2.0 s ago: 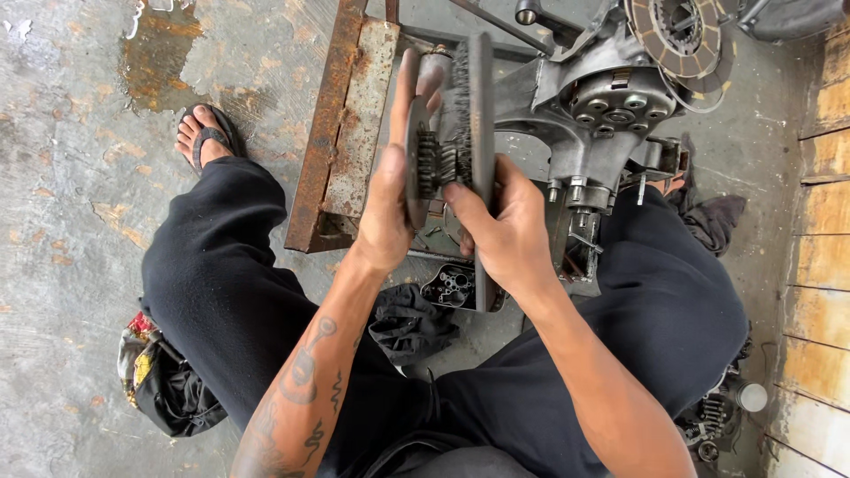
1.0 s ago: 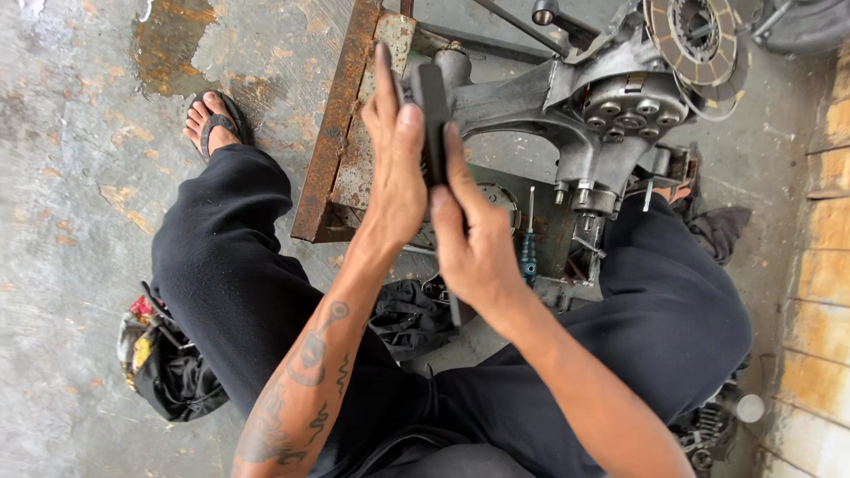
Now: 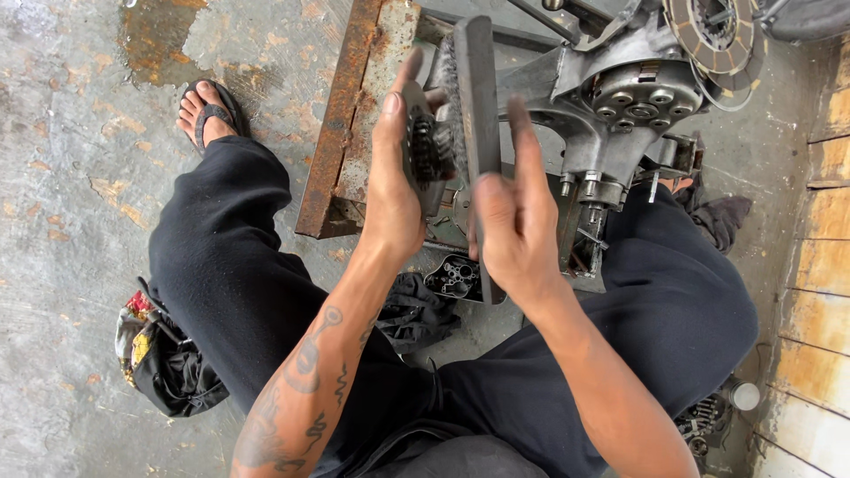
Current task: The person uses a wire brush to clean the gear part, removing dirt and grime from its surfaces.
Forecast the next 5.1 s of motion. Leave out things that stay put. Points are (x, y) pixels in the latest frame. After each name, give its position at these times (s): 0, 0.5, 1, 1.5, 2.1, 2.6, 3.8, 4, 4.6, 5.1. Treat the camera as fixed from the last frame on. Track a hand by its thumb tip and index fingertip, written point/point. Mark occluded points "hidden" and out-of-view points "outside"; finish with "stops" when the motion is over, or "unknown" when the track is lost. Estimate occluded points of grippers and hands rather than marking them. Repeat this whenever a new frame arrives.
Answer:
metal gear with round plate: (422, 143) (407, 143) (434, 145) (446, 144) (424, 155) (444, 138) (411, 162) (447, 116) (450, 152) (436, 109)
wire brush: (481, 157) (429, 182) (505, 175) (505, 149) (441, 164) (534, 142) (428, 189) (478, 140) (515, 147) (469, 145)
left hand: (389, 109)/(418, 57) (378, 99)/(365, 36) (403, 133)/(410, 50) (349, 112)/(457, 50) (403, 113)/(374, 44) (418, 129)/(422, 39) (388, 100)/(362, 43) (457, 135)/(433, 61) (404, 124)/(452, 65) (452, 124)/(425, 57)
right hand: (487, 180)/(518, 106) (437, 212)/(451, 148) (479, 183)/(483, 176) (467, 192)/(497, 163) (442, 200)/(461, 131) (516, 166)/(520, 122) (435, 224)/(442, 159) (473, 160)/(498, 90) (470, 189)/(492, 163) (475, 171)/(489, 106)

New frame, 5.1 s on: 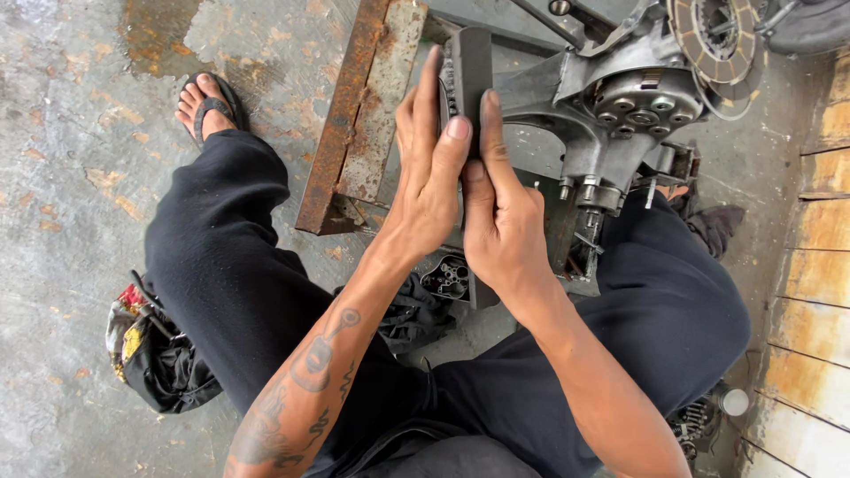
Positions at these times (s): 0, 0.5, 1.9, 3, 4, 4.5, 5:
metal gear with round plate: (442, 113) (473, 105) (424, 88) (408, 77) (458, 159) (408, 145) (428, 99)
wire brush: (474, 149) (519, 146) (457, 149) (440, 157) (518, 146) (432, 174) (457, 131)
left hand: (458, 128)/(433, 61) (462, 140)/(455, 66) (437, 120)/(404, 46) (416, 112)/(395, 53) (371, 139)/(444, 54) (390, 107)/(386, 52) (437, 131)/(418, 69)
right hand: (479, 175)/(495, 112) (516, 153)/(542, 86) (454, 180)/(483, 114) (446, 192)/(459, 129) (479, 190)/(493, 183) (439, 211)/(452, 149) (459, 173)/(483, 108)

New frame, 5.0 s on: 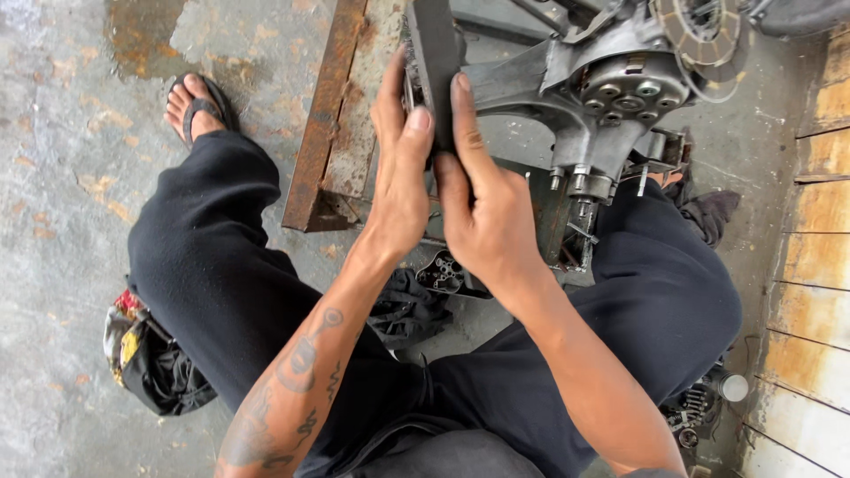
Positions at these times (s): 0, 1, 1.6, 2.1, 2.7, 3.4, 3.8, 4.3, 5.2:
metal gear with round plate: (410, 90) (401, 146) (441, 96) (439, 148) (429, 136) (383, 98) (465, 142) (424, 150) (413, 118)
wire brush: (441, 122) (420, 171) (485, 122) (499, 137) (498, 123) (454, 151) (581, 125) (468, 136) (503, 161)
left hand: (419, 122)/(401, 61) (377, 110)/(362, 51) (441, 152)/(417, 70) (373, 134)/(443, 50) (384, 92)/(428, 110) (314, 71)/(363, 83) (415, 117)/(430, 129) (383, 98)/(418, 128) (327, 80)/(376, 87)
right hand: (445, 165)/(465, 98) (431, 209)/(442, 146) (483, 146)/(512, 72) (451, 188)/(482, 173) (510, 161)/(534, 103) (469, 198)/(481, 138) (515, 154)/(516, 179) (481, 168)/(494, 109) (452, 194)/(465, 195)

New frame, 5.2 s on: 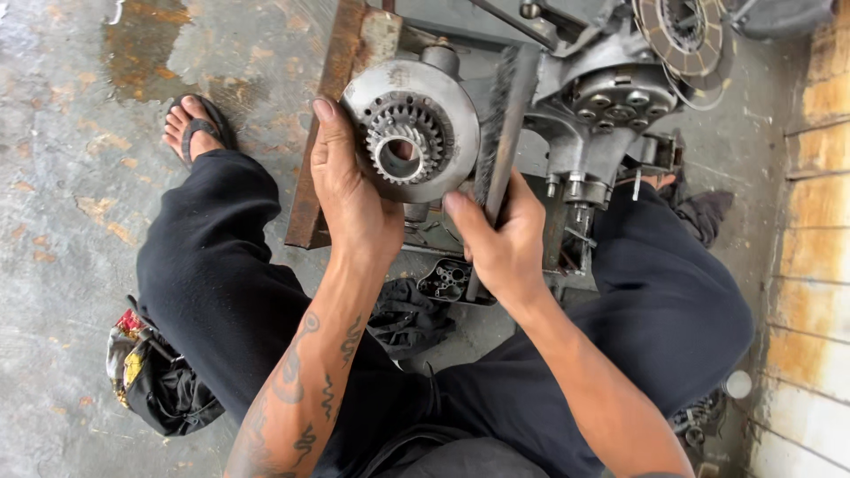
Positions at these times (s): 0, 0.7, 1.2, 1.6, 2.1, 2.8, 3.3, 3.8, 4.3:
metal gear with round plate: (408, 134) (425, 164) (359, 131) (411, 132) (445, 170) (400, 140) (453, 145) (435, 163) (412, 140)
wire brush: (498, 170) (462, 152) (421, 181) (495, 163) (514, 142) (450, 163) (559, 147) (477, 152) (458, 144)
left hand: (322, 101)/(371, 105) (383, 118)/(411, 134) (298, 111)/(331, 117) (341, 115)/(379, 111) (427, 128)/(456, 141) (342, 106)/(374, 121) (408, 129)/(427, 130) (408, 122)/(428, 139) (359, 121)/(386, 131)
right hand: (450, 205)/(463, 205) (472, 187)/(488, 128) (437, 214)/(441, 153) (462, 179)/(475, 194) (513, 165)/(574, 68) (455, 195)/(462, 136) (499, 178)/(499, 180) (491, 183)/(494, 120) (461, 182)/(471, 118)

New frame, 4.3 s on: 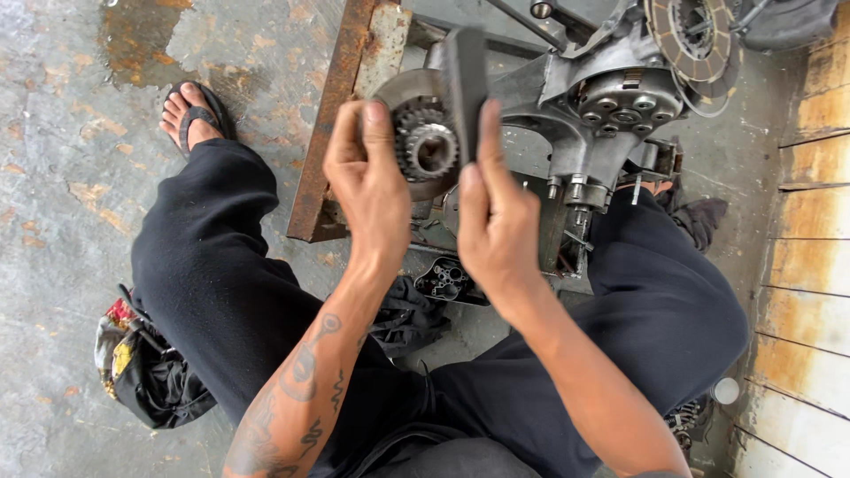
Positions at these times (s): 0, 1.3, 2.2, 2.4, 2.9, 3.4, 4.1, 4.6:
metal gear with round plate: (424, 138) (401, 135) (452, 165) (433, 164) (433, 121) (469, 148) (455, 145) (528, 193)
wire brush: (471, 143) (466, 185) (527, 143) (475, 155) (523, 174) (560, 140) (519, 241) (551, 284)
left hand: (372, 116)/(399, 127) (355, 95)/(381, 113) (414, 121)/(416, 165) (399, 118)/(417, 146) (368, 115)/(401, 119) (434, 135)/(460, 121) (433, 131)/(436, 113) (505, 166)/(504, 175)
right hand: (472, 182)/(486, 119) (477, 211)/(476, 158) (536, 180)/(554, 112) (478, 188)/(490, 137) (474, 193)/(495, 222) (531, 173)/(610, 96) (522, 258)/(514, 250) (567, 287)/(549, 303)

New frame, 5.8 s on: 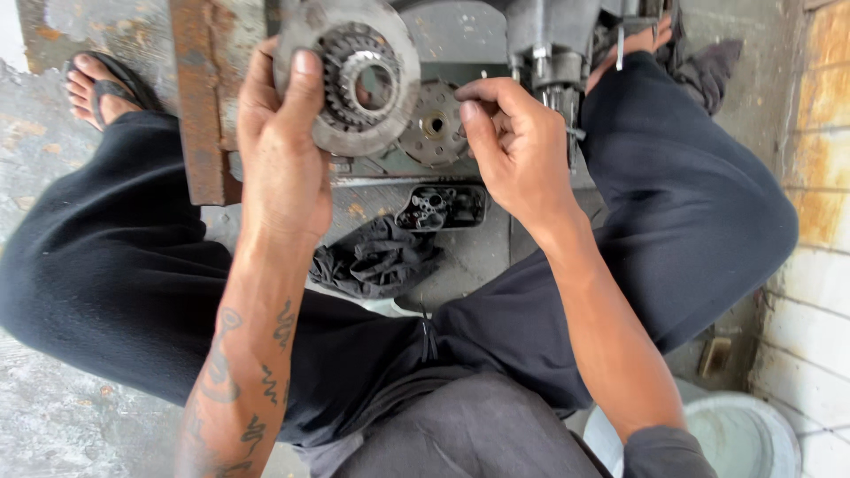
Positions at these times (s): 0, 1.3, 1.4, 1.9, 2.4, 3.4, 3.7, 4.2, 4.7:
metal gear with round plate: (353, 77) (408, 80) (435, 73) (323, 54) (260, 87) (278, 86) (261, 48) outside (297, 8)
small piece of sandpaper: hidden hidden hidden hidden hidden (495, 79) (442, 10) outside (382, 41)
left hand: (309, 62)/(316, 50) (341, 43)/outside (423, 65)/outside (271, 13)/outside (223, 40)/(239, 11) (56, 54)/outside (1, 8)/outside outside outside
right hand: (468, 114)/(458, 109) (415, 112)/(458, 124) (452, 98)/(488, 121) (413, 153)/(420, 143) (387, 180)/(392, 176) (481, 115)/(465, 61) (457, 62)/outside outside (375, 62)/(380, 45)

